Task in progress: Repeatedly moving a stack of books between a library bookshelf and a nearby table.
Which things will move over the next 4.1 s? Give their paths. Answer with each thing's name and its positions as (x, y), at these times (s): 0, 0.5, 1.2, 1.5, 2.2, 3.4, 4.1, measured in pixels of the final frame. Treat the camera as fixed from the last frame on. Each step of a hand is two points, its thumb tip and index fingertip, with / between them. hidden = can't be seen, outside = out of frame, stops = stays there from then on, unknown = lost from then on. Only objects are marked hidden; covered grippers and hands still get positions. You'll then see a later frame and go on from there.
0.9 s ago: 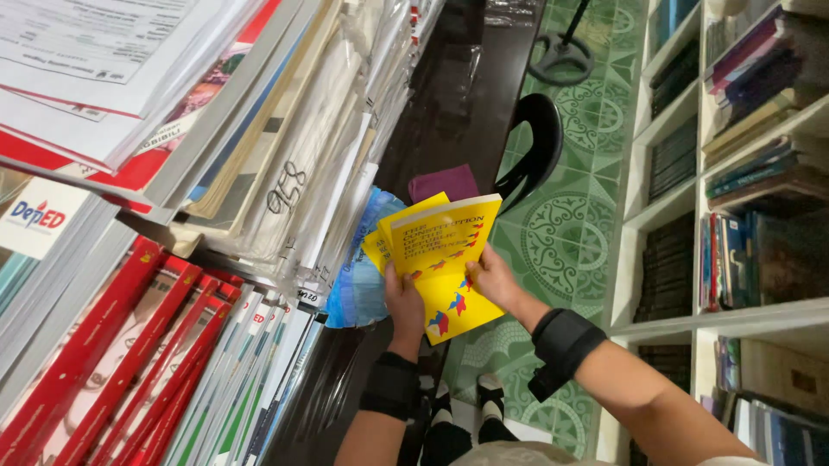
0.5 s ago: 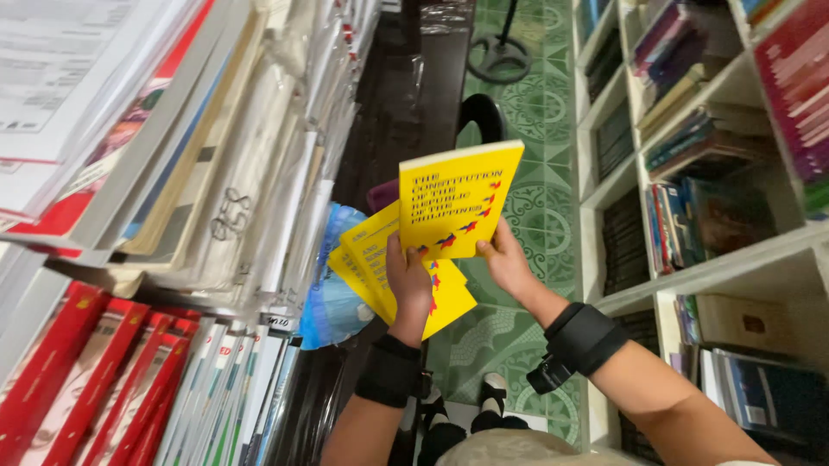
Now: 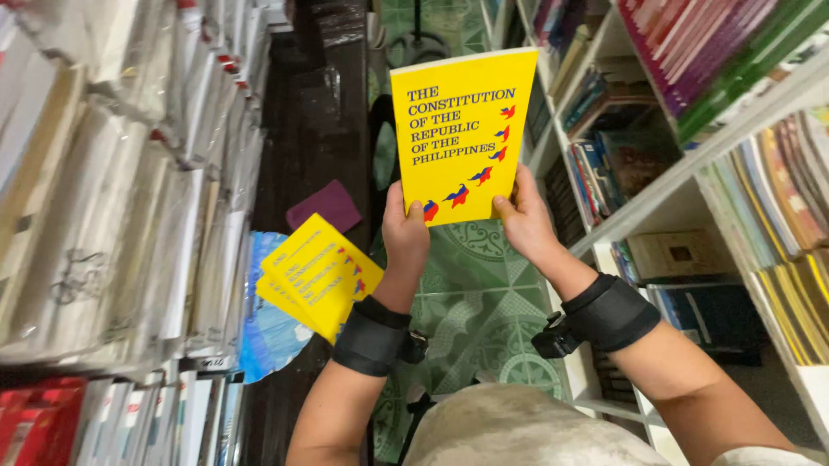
yellow Philippine Constitution booklets: (461, 137) (625, 111) (801, 125) outside outside outside outside
left hand: (417, 202)/(416, 178) (563, 184)/(568, 150) (711, 164)/(719, 138) (778, 166)/(792, 139) outside outside outside
right hand: (496, 197)/(501, 163) (647, 186)/(656, 159) (777, 211)/(807, 185) outside outside outside outside

